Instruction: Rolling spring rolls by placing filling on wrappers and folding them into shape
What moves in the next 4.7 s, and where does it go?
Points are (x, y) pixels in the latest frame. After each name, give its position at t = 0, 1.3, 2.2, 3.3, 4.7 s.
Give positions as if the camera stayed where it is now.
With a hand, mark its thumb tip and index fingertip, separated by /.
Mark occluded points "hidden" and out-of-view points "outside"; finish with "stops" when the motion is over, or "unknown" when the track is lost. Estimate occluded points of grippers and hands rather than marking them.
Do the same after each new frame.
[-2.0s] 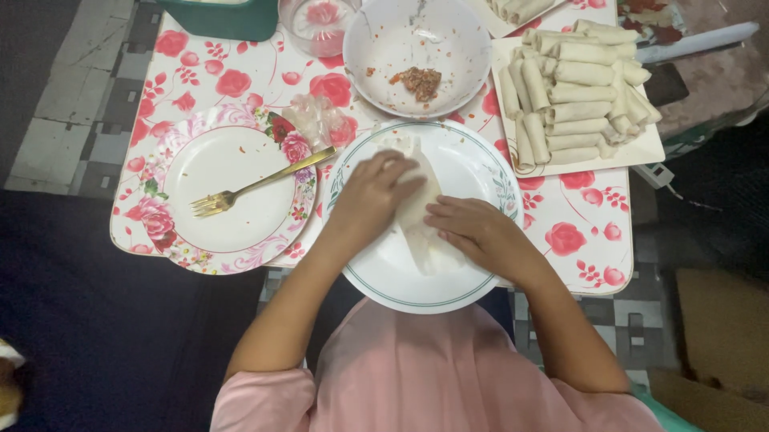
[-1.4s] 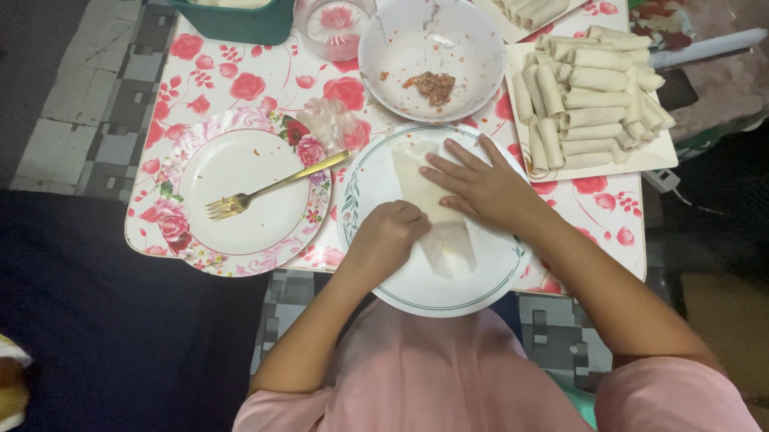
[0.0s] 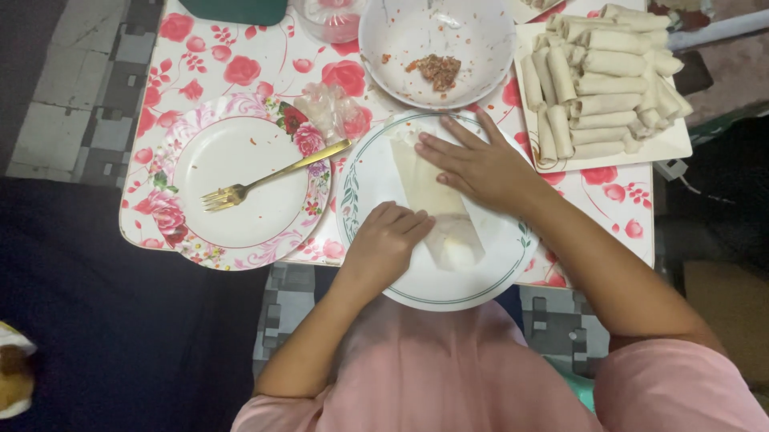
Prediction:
right hand: (436, 177)/(416, 148) (454, 199)/(414, 206) (340, 7)/outside (460, 179)/(420, 173) (479, 226)/(448, 218)

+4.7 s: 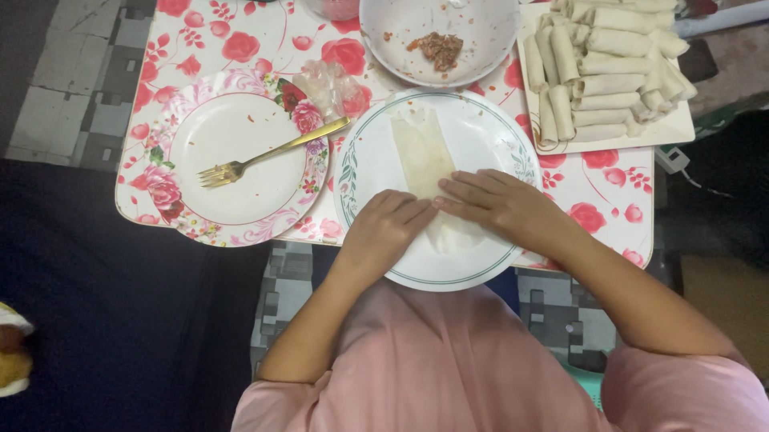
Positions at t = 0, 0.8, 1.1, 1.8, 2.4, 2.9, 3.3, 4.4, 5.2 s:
spring roll wrapper with filling: (431, 186) (433, 186) (434, 183) (428, 170) (434, 172) (431, 170) stops
left hand: (423, 219)/(437, 211) (429, 226)/(435, 219) (431, 225)/(436, 218) (447, 226)/(441, 193) (439, 203)/(437, 195) (438, 205)/(440, 192) (435, 210)/(443, 203) (426, 199)/(424, 184) (435, 211)/(438, 203)
right hand: (473, 213)/(443, 205) (480, 227)/(456, 216) (475, 229)/(463, 219) (459, 205)/(451, 202) (474, 227)/(485, 200) (479, 219)/(483, 218) (457, 206)/(455, 187) (458, 194)/(454, 188) (459, 203)/(439, 193)

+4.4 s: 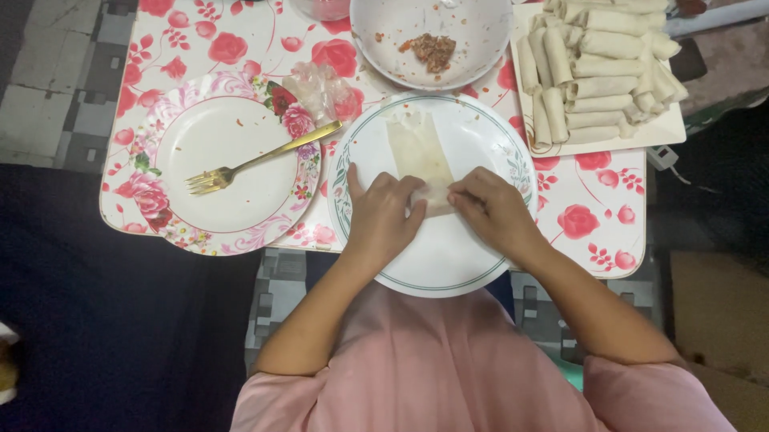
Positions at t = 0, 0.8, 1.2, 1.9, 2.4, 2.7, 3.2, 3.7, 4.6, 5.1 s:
spring roll wrapper with filling: (425, 174) (422, 171) (423, 169) (421, 166) (419, 163) (419, 160) (418, 157) (417, 151) (422, 157) (424, 154)
left hand: (421, 202)/(419, 186) (430, 215)/(433, 207) (427, 210)/(426, 205) (426, 202)/(423, 198) (421, 199)/(426, 196) (423, 191)/(423, 190) (419, 185)/(419, 183) (422, 180)/(421, 177) (418, 174)/(419, 173) (419, 173)/(420, 172)
right hand: (453, 196)/(449, 191) (454, 205)/(434, 195) (452, 217)/(434, 208) (447, 210)/(437, 201) (444, 194)/(431, 183) (445, 196)/(439, 190) (439, 190)/(433, 177) (440, 177)/(429, 166) (452, 173)/(451, 158) (455, 173)/(458, 163)

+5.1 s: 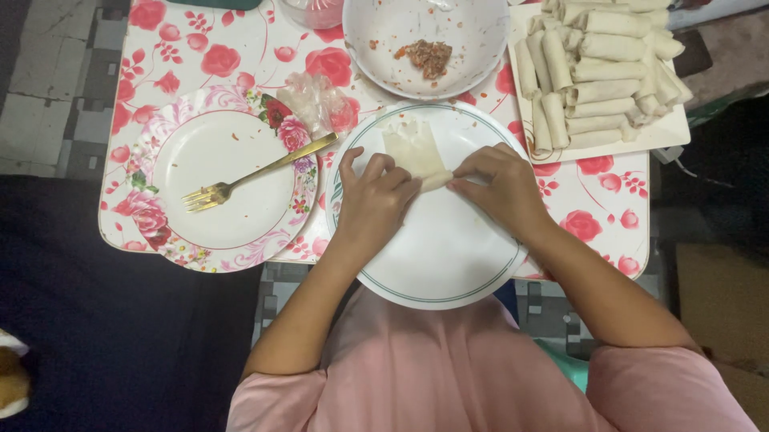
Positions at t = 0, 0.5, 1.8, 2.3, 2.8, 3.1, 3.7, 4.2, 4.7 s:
spring roll wrapper with filling: (422, 166) (422, 165) (418, 161) (413, 159) (417, 169) (420, 167) (417, 164) (422, 161) (438, 167)
left hand: (417, 185)/(418, 184) (419, 184)/(417, 185) (416, 181)/(417, 176) (411, 181)/(412, 177) (417, 191)/(416, 175) (412, 181)/(413, 172) (407, 169)/(408, 162) (410, 170)/(417, 151) (430, 179)/(435, 150)
right hand: (454, 183)/(456, 173) (454, 183)/(457, 176) (433, 184)/(426, 177) (430, 172)/(426, 165) (430, 182)/(431, 176) (431, 181)/(427, 159) (431, 168)/(427, 163) (425, 175)/(415, 149) (455, 153)/(444, 139)

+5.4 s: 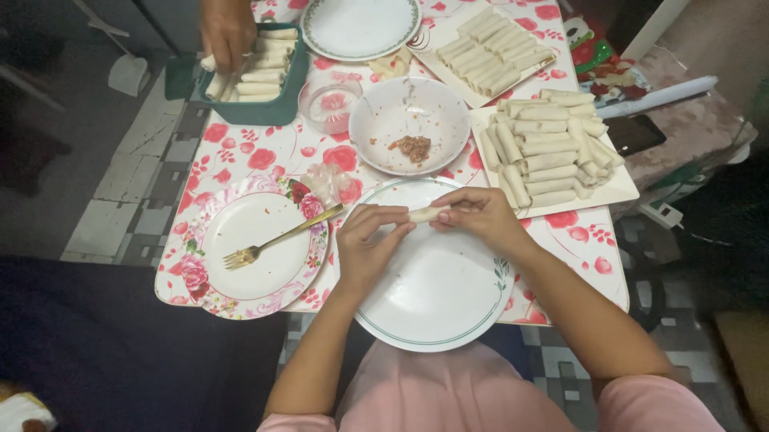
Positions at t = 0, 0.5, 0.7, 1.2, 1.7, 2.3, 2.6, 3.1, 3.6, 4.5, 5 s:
spring roll wrapper with filling: (425, 215) (426, 213) (435, 197) (440, 199) (451, 210) (458, 216) (456, 213) (441, 215) (529, 143) (545, 132) (545, 132)
left hand: (415, 224)/(409, 219) (419, 232)/(407, 199) (332, 119)/(322, 105) (398, 190)/(402, 137) (444, 228)/(458, 211) (453, 230)/(465, 218) (450, 230)/(460, 218) (434, 236)/(431, 218) (396, 185)/(383, 145) (378, 193)/(397, 185) (389, 195)/(399, 189)
right hand: (440, 218)/(433, 204) (445, 214)/(440, 200) (452, 203)/(450, 186) (460, 208)/(460, 189) (453, 222)/(456, 180) (453, 228)/(457, 174) (454, 227)/(458, 175) (450, 220)/(450, 201) (544, 154)/(555, 141) (571, 134)/(571, 116) (573, 134)/(572, 119)

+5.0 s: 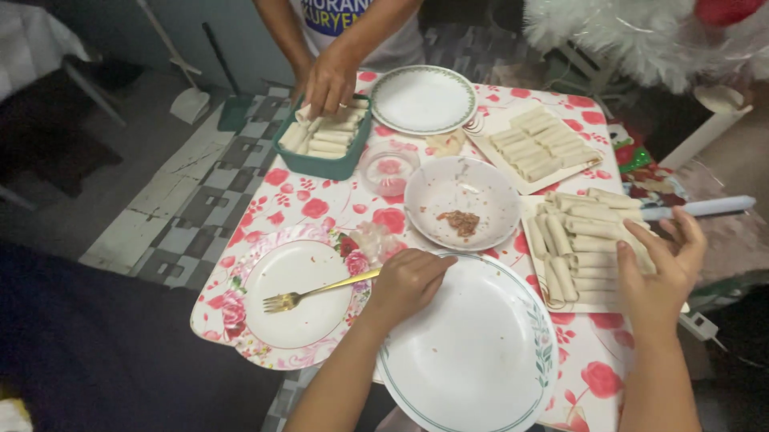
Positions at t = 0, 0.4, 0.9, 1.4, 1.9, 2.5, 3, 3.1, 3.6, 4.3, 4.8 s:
right hand: (630, 239)/(631, 226) (623, 240)/(622, 226) (624, 239)/(624, 227) (631, 243)/(638, 224) (640, 243)/(646, 225) (645, 245)/(650, 226) (648, 244)/(645, 227) (649, 244)/(645, 227) (646, 246)/(643, 227) (646, 245)/(643, 226) (670, 249)/(671, 221)

